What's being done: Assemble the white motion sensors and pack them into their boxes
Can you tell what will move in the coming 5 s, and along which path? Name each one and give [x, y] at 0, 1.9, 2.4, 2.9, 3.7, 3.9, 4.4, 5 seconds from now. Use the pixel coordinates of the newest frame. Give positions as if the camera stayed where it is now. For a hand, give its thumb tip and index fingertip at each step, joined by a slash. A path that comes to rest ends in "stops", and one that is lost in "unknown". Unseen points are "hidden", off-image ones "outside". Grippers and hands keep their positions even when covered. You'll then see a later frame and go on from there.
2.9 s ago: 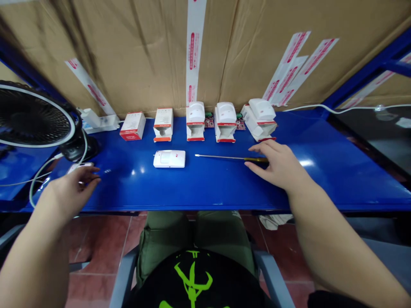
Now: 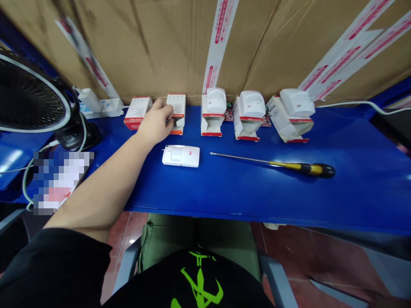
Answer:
white and red detector box: [176, 111] [177, 112] [176, 113] [176, 113] [181, 99] [198, 100] [206, 93] [207, 87]
left hand: [167, 121]/[172, 121] [166, 128]/[174, 120] [168, 128]/[174, 121] [169, 129]/[176, 123] [170, 116]/[179, 105] [182, 117]/[192, 113] [192, 120]/[189, 90] [206, 136]/[214, 110]

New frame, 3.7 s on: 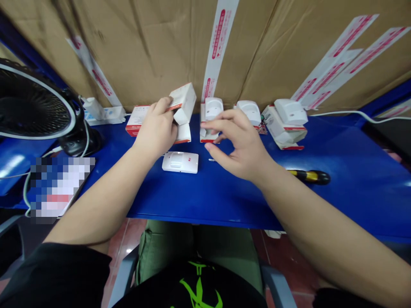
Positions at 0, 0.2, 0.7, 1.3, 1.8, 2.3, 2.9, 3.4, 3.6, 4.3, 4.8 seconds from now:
white and red detector box: [182, 109] [198, 110] [205, 104] [206, 99] [199, 101] [175, 124] [180, 115] stops
white motion sensor: [180, 163] [180, 163] [180, 163] [180, 163] [180, 163] [180, 163] [180, 163] [180, 163] [180, 163] [180, 163] [189, 166]
clear plastic bag: hidden hidden hidden hidden [211, 128] [227, 121] [210, 139] [204, 136] [200, 135] [193, 144] [179, 136]
left hand: [171, 123]/[179, 114] [182, 125]/[192, 121] [192, 128]/[189, 100] [205, 143]/[212, 119] [201, 137]/[202, 111] [162, 130]/[165, 119] [185, 139]/[192, 120] [199, 138]/[189, 139] [190, 124]/[179, 132] [184, 152]/[195, 120] [175, 144]/[185, 117]
right hand: [207, 144]/[198, 133] [195, 143]/[184, 128] [219, 129]/[213, 126] [206, 131]/[205, 120] [209, 131]/[205, 129] [235, 114]/[248, 118] [212, 130]/[219, 134] [203, 154]/[208, 139] [207, 152]/[212, 133] [206, 135]/[217, 132] [201, 177]/[190, 162]

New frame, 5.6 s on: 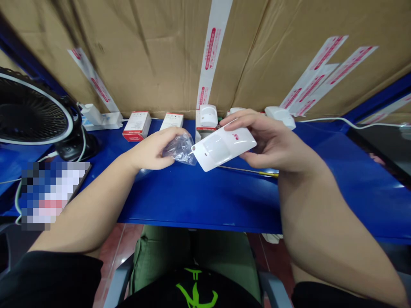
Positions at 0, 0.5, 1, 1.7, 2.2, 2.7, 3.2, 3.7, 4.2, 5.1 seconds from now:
white motion sensor: [224, 147] [214, 141] [204, 145] [194, 147] [190, 154] [191, 154] [192, 161] [187, 160] [194, 168] [196, 169]
clear plastic bag: [180, 150] [184, 150] [190, 148] [186, 158] [185, 161] [187, 161] [189, 167] [185, 166] [192, 173] [195, 171]
left hand: [175, 159]/[190, 141] [186, 165]/[192, 139] [199, 166]/[197, 139] [207, 161]/[206, 133] [196, 137]/[202, 126] [196, 134]/[201, 134] [198, 135]/[191, 145] [187, 128]/[192, 141] [211, 162]/[195, 149] [201, 146]/[186, 144]
right hand: [232, 158]/[225, 136] [222, 153]/[216, 130] [209, 161]/[212, 138] [204, 156]/[197, 131] [197, 155]/[200, 153] [203, 150]/[206, 155] [200, 152]/[201, 155] [196, 154]/[197, 155] [204, 147]/[207, 150] [189, 172]/[192, 155]

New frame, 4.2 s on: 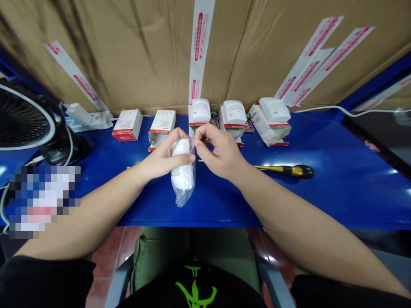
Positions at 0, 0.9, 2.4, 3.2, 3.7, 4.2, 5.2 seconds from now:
white and red detector box: [162, 126] [162, 126] [163, 119] [160, 109] [163, 102] [180, 109] [189, 124]
white motion sensor: [182, 167] [183, 168] [205, 130] [194, 129] [188, 126] hidden hidden
clear plastic bag: [183, 172] [185, 169] [205, 130] [195, 130] [197, 131] hidden hidden
left hand: [201, 159]/[186, 146] [188, 143]/[173, 142] [162, 138]/[156, 111] [179, 137]/[159, 113] [185, 140]/[168, 120] [187, 150]/[180, 125] [185, 138]/[175, 119]
right hand: [194, 144]/[197, 146] [179, 170]/[182, 153] [211, 115]/[203, 119] [199, 122]/[203, 121] [190, 132]/[206, 129] [192, 140]/[180, 140] [193, 153]/[190, 124]

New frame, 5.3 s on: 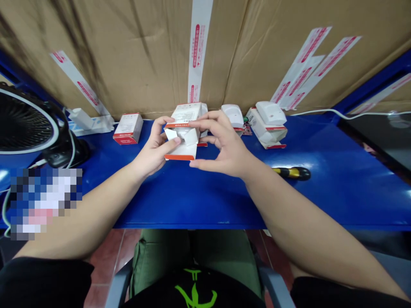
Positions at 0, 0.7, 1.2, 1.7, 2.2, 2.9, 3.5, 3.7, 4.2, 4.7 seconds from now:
white and red detector box: [186, 128] [185, 119] [186, 116] [187, 118] [170, 120] [161, 129] [160, 124] stops
white sensor front cover: [200, 111] [200, 111] [200, 111] [200, 111] [200, 111] [200, 111] [200, 111] [195, 110] [186, 109] [183, 161]
white sensor back cover: hidden hidden hidden hidden hidden hidden hidden hidden [194, 116] [186, 170]
left hand: [184, 141]/[172, 124] [181, 138]/[174, 132] [184, 145]/[175, 137] [186, 145]/[175, 138] [177, 139]/[165, 118] [158, 143]/[159, 128] [160, 138]/[158, 121] [160, 140]/[158, 123] [170, 142]/[168, 123] [182, 175]/[190, 153]
right hand: [188, 165]/[185, 131] [196, 141]/[192, 139] [191, 143]/[193, 144] [192, 142]/[195, 144] [195, 146]/[190, 133] [215, 127]/[216, 130] [208, 124]/[207, 117] [191, 113]/[195, 102] [192, 125]/[190, 109] [193, 174]/[187, 163]

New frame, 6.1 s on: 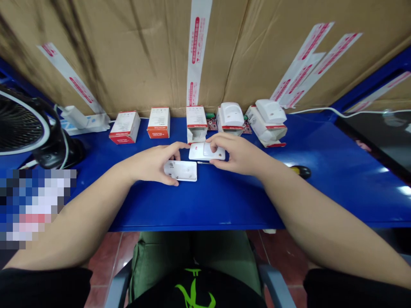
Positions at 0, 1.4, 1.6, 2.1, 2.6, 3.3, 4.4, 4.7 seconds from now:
white sensor front cover: [207, 151] [200, 155] [200, 157] [207, 155] [210, 156] [221, 163] stops
white sensor back cover: [180, 170] [179, 154] [178, 156] [178, 157] [178, 159] [181, 164] stops
left hand: [177, 184]/[190, 150] [168, 161]/[175, 150] [166, 159]/[173, 156] [170, 166]/[182, 151] [174, 170]/[184, 153] [183, 178]/[189, 151] [181, 175]/[187, 153] [180, 175]/[187, 152]
right hand: [212, 160]/[214, 156] [194, 155]/[188, 155] [193, 156]/[187, 158] [204, 156]/[198, 152] [210, 163]/[208, 158] [219, 148]/[219, 147] unknown

